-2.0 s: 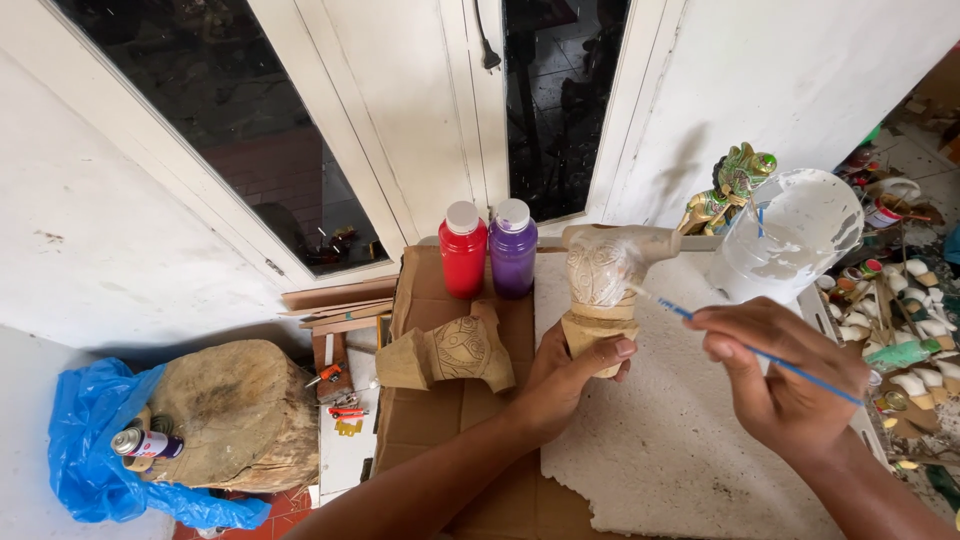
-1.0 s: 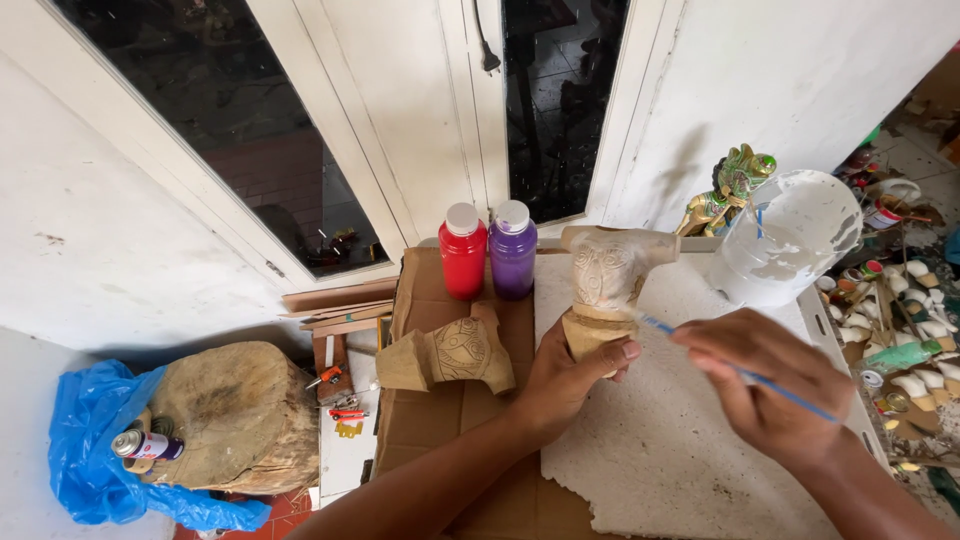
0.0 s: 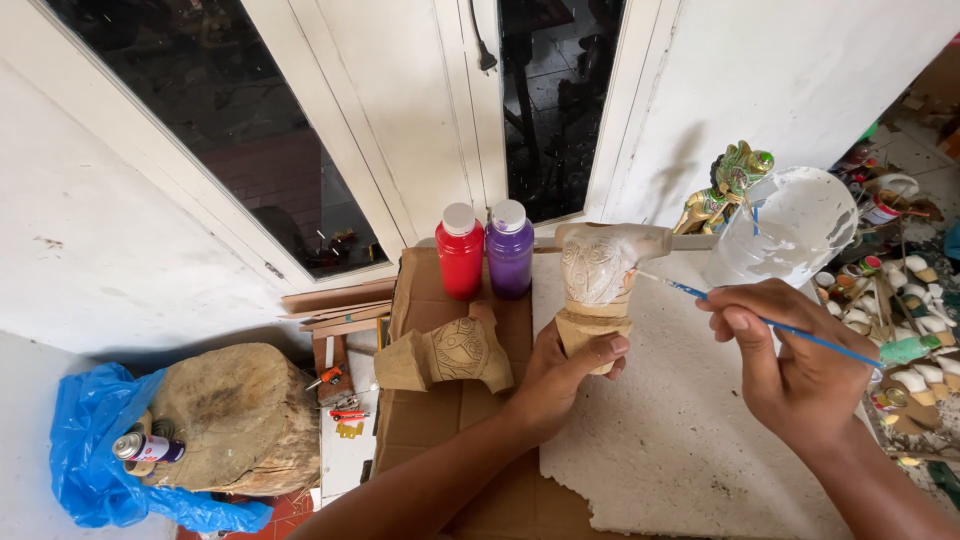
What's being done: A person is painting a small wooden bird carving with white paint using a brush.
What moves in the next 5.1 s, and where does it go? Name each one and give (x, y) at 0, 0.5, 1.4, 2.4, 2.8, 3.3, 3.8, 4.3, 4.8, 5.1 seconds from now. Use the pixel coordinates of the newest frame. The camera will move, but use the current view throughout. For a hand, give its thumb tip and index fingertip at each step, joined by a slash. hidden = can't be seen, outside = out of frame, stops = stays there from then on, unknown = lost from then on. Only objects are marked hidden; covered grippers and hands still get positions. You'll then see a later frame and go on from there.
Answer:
blue-handled paintbrush: (758, 318) (742, 340) (752, 327) (847, 246) (878, 220) (870, 225) (920, 235) (735, 341) (735, 331) (734, 329)
left hand: (623, 342)/(619, 339) (620, 342)/(621, 336) (619, 341)/(620, 335) (622, 346)/(620, 342) (631, 364)/(615, 339) (634, 358)/(596, 324) (624, 342)/(597, 321) stops
right hand: (740, 304)/(713, 298) (721, 334)/(692, 319) (732, 317)/(705, 305) (939, 263)/(886, 286) (846, 219)/(849, 233) (843, 218)/(847, 230) (922, 227)/(901, 228) (697, 342)/(702, 325) (710, 328)/(698, 314) (703, 328)/(692, 309)

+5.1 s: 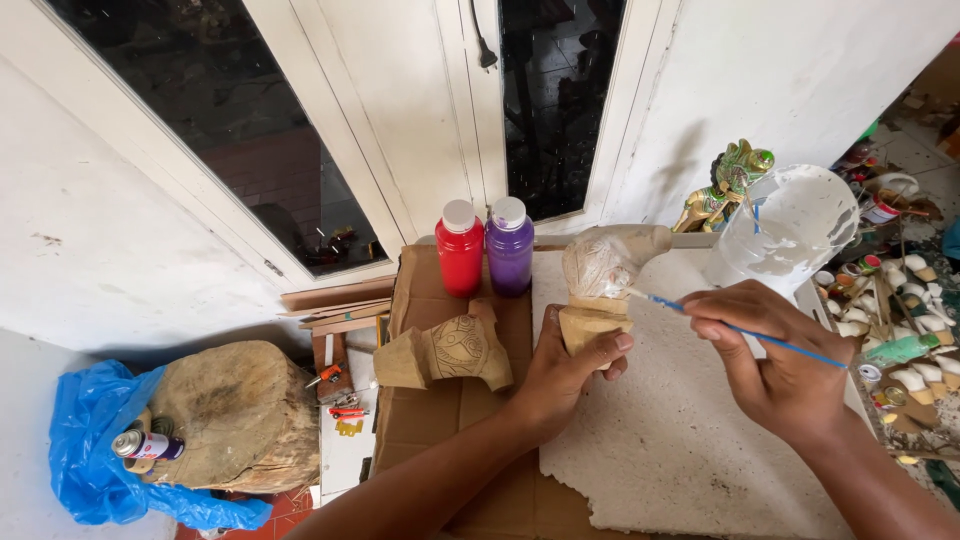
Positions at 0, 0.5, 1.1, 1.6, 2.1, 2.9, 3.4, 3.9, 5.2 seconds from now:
blue-handled paintbrush: (735, 327) (753, 316) (740, 329) (754, 318) (742, 328) (729, 340) (733, 337) (749, 334) (714, 354)
right hand: (704, 326)/(693, 307) (732, 309)/(714, 297) (715, 325)/(697, 310) (730, 312)/(716, 302) (718, 323)/(699, 309) (707, 337)/(691, 320) (709, 332)/(694, 317) (720, 326)/(709, 314) (690, 351)/(670, 331)

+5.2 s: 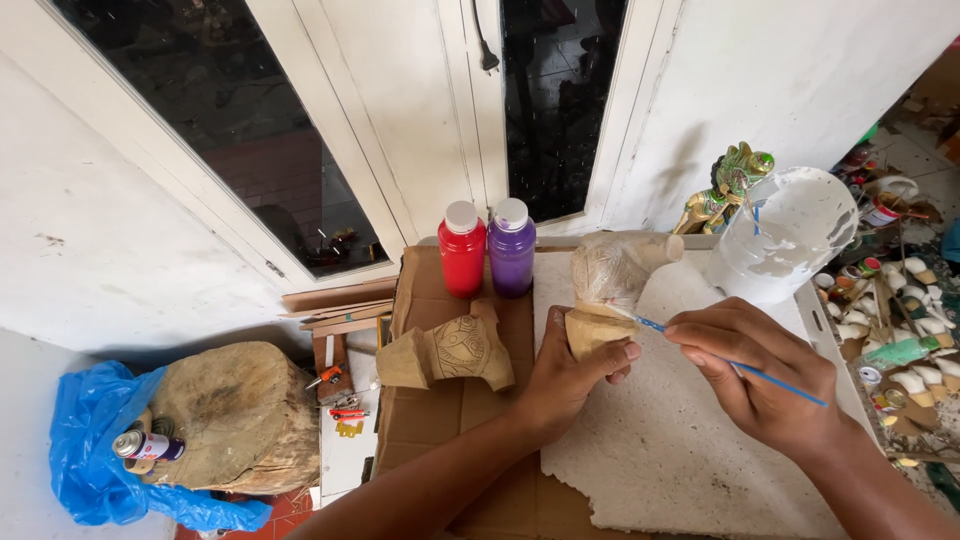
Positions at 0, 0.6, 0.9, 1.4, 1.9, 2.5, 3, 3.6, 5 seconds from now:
blue-handled paintbrush: (717, 355) (708, 363) (739, 340) (745, 333) (758, 317) (742, 335) (745, 328) (730, 356) (758, 353)
left hand: (634, 346)/(598, 323) (639, 351)/(597, 325) (625, 342)/(598, 323) (610, 334)/(618, 326) (619, 337)/(627, 333) (613, 337)/(624, 335) (619, 334)/(634, 335) (637, 347)/(610, 308) (602, 347)/(632, 356)
right hand: (693, 352)/(673, 332) (684, 359)/(668, 338) (715, 334)/(701, 321) (721, 327)/(704, 313) (741, 306)/(713, 297) (712, 332)/(695, 316) (726, 323)/(703, 310) (701, 351)/(685, 332) (718, 343)/(697, 322)

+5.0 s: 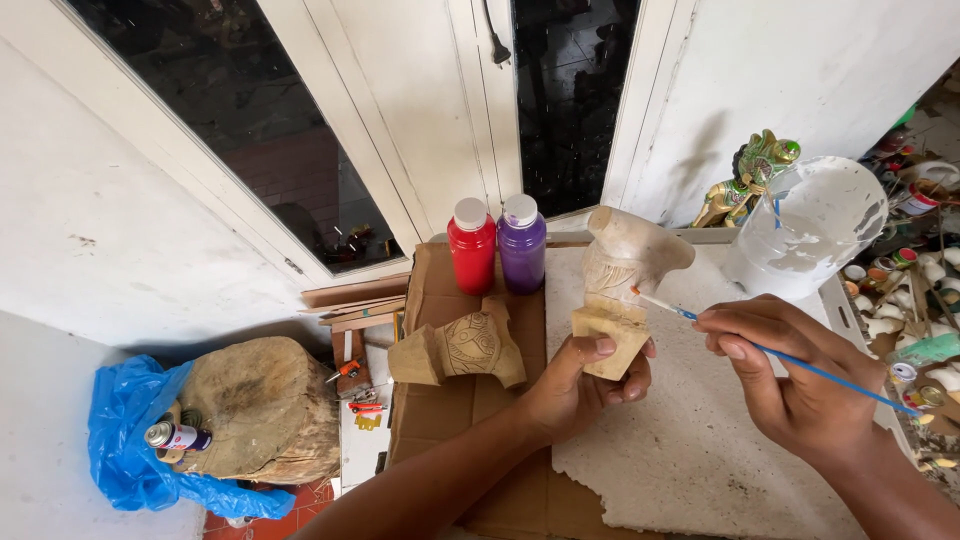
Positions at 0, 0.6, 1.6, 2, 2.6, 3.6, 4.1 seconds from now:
blue-handled paintbrush: (773, 351) (778, 353) (783, 359) (780, 366) (780, 364) (808, 347) (793, 347)
left hand: (611, 344)/(643, 353) (622, 353)/(640, 336) (624, 357)/(640, 338) (626, 360)/(649, 354) stops
right hand: (730, 341)/(708, 319) (735, 341)/(702, 325) (750, 355)/(717, 330) (734, 359)/(708, 335) (737, 356)/(715, 339) (763, 333)/(742, 316) (743, 338)/(726, 327)

